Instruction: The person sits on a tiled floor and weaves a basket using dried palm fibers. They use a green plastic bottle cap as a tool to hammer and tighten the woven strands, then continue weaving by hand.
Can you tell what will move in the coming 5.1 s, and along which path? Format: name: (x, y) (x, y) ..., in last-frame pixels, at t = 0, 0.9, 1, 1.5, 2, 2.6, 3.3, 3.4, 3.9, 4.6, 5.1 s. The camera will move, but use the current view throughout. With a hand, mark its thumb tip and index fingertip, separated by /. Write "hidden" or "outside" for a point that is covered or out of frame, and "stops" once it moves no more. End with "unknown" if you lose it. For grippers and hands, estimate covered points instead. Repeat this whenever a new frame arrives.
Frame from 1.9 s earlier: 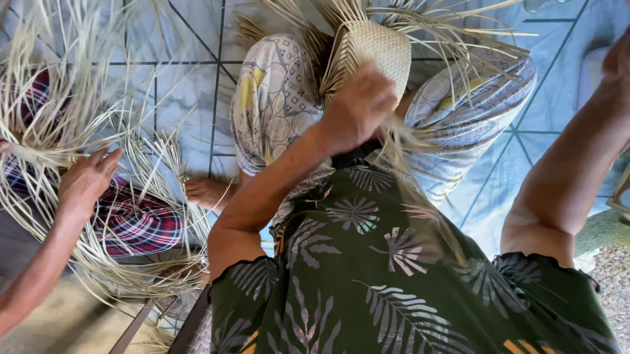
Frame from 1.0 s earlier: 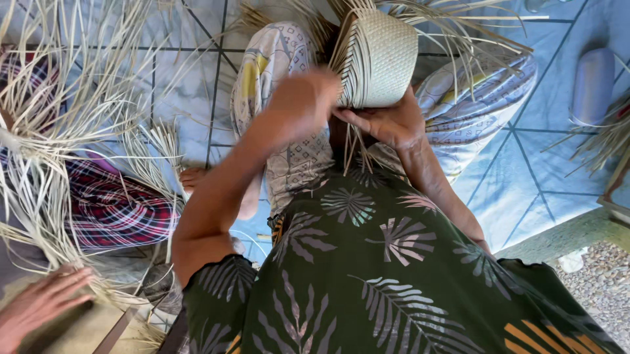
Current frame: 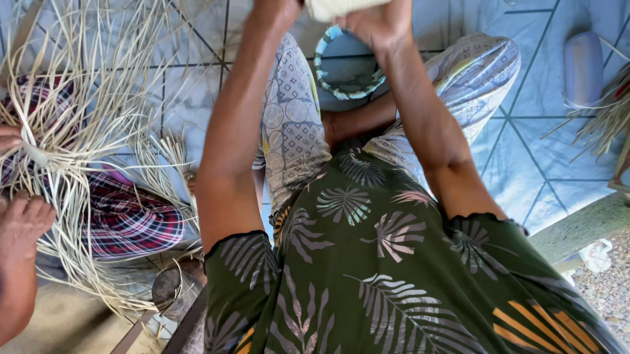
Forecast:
partly woven palm fiber basket: (345, 7) (355, 43) (355, 45) (356, 64) (344, 59) stops
left hand: (317, 16)/(319, 28) (323, 48)/(326, 32) (323, 48)/(326, 37) (311, 61)/(319, 57) (313, 58)/(319, 56) (325, 79)/(318, 85) stops
right hand: outside (408, 21)/(399, 8) (406, 33)/(393, 27) (394, 42)/(379, 47) (332, 88)/(360, 63) (324, 80)/(364, 58) (354, 57)/(358, 51) (355, 57)/(357, 51) (348, 62)/(357, 52) (349, 66)/(357, 56) (340, 73)/(357, 58)

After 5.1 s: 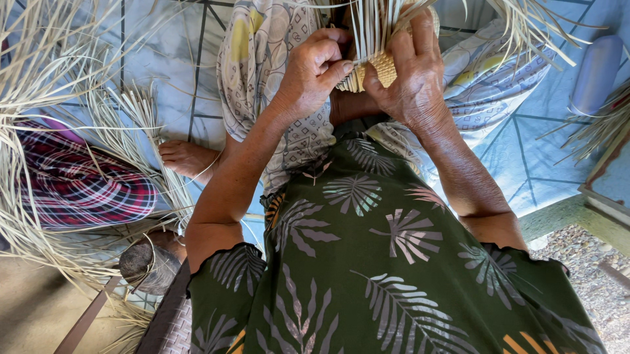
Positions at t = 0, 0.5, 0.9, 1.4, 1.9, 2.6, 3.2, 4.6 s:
partly woven palm fiber basket: (379, 49) (378, 49) (380, 48) (375, 48) (374, 38) (396, 44) (394, 46) (385, 50)
left hand: (349, 67)/(333, 71) (349, 66)/(334, 72) (348, 67)/(335, 77) (337, 67)/(325, 75) outside (350, 63)/(333, 24) (383, 65)/(381, 39) (379, 62)/(372, 26)
right hand: (370, 65)/(395, 52) (364, 62)/(392, 53) (363, 68)/(395, 61) (347, 54)/outside (348, 55)/outside (420, 55)/(457, 13) (403, 45)/(402, 39) (376, 62)/(377, 49)

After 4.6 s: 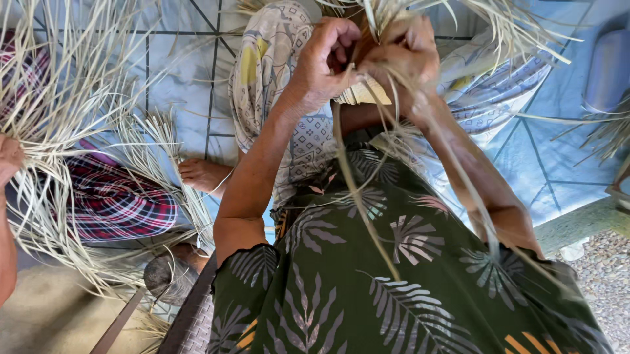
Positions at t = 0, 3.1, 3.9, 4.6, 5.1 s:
left hand: (367, 71)/(357, 38) (319, 15)/(316, 15) (343, 72)/(333, 80) (270, 46)/(271, 54) (225, 65)/(227, 71)
right hand: (359, 71)/(361, 59) (387, 72)/(386, 78) (376, 63)/(375, 51) (340, 68)/(352, 10) (339, 67)/(356, 6)

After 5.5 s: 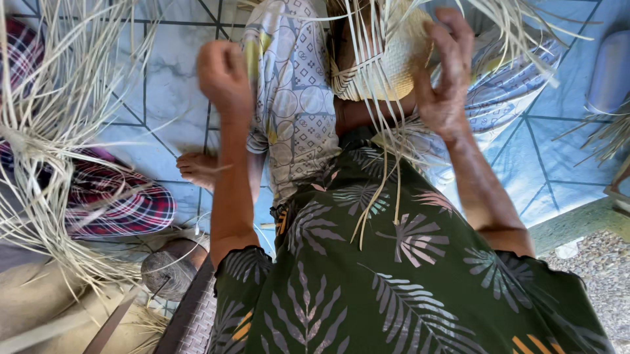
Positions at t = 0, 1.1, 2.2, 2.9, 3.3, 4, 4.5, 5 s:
partly woven palm fiber basket: (379, 55) (377, 52) (383, 51) (380, 53) (383, 52) (388, 49) (389, 50) (396, 44)
left hand: (237, 52)/(237, 54) (365, 66)/(361, 4) (372, 58)/(368, 30) (378, 63)/(373, 34) (384, 56)/(374, 29) (369, 2)/(364, 8) (393, 88)/(382, 53) (396, 48)/(374, 50)
right hand: (406, 62)/(420, 25) (368, 56)/(386, 19) (372, 70)/(383, 65) (369, 39)/(375, 40) (372, 58)/(380, 52) (381, 113)/(370, 88) (392, 38)/(397, 38) (387, 81)/(387, 79)

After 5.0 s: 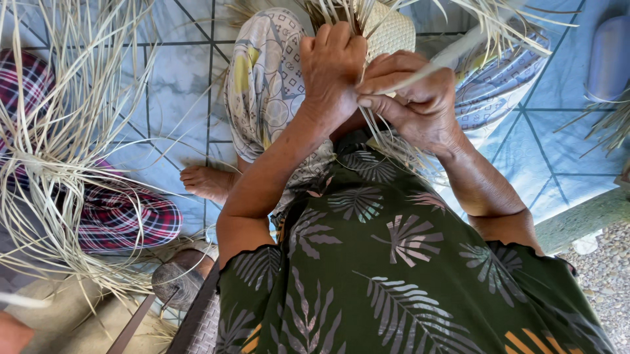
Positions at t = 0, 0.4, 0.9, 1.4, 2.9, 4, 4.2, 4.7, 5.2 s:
partly woven palm fiber basket: (374, 51) (364, 59) (366, 63) (366, 62) (364, 61) (364, 60) (366, 60) (367, 61) (371, 61)
left hand: (378, 54)/(357, 58) (332, 70)/(324, 75) (329, 76)/(322, 80) (198, 32)/(189, 33) (350, 75)/(337, 43) (360, 65)/(351, 38) (362, 64)/(353, 38) (365, 60)/(354, 42) (365, 59)/(354, 45)
right hand: (365, 88)/(365, 85) (359, 70)/(359, 57) (336, 71)/(361, 25) (336, 68)/(360, 11) (349, 60)/(351, 57) (355, 74)/(364, 68) (367, 50)/(379, 65) (376, 68)/(369, 75) (370, 35)/(369, 38)

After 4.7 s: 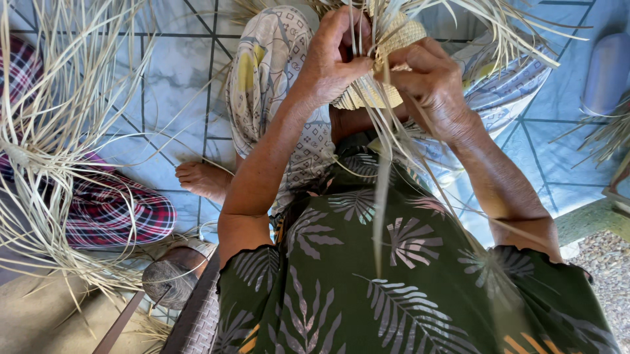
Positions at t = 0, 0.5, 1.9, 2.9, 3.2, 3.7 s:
left hand: (373, 60)/(365, 40) (373, 59)/(363, 43) (344, 75)/(323, 80) (336, 74)/(327, 85) (299, 59)/(292, 66) (221, 80)/(222, 85)
right hand: (385, 69)/(378, 76) (382, 34)/(381, 38) (359, 78)/(368, 50) unknown

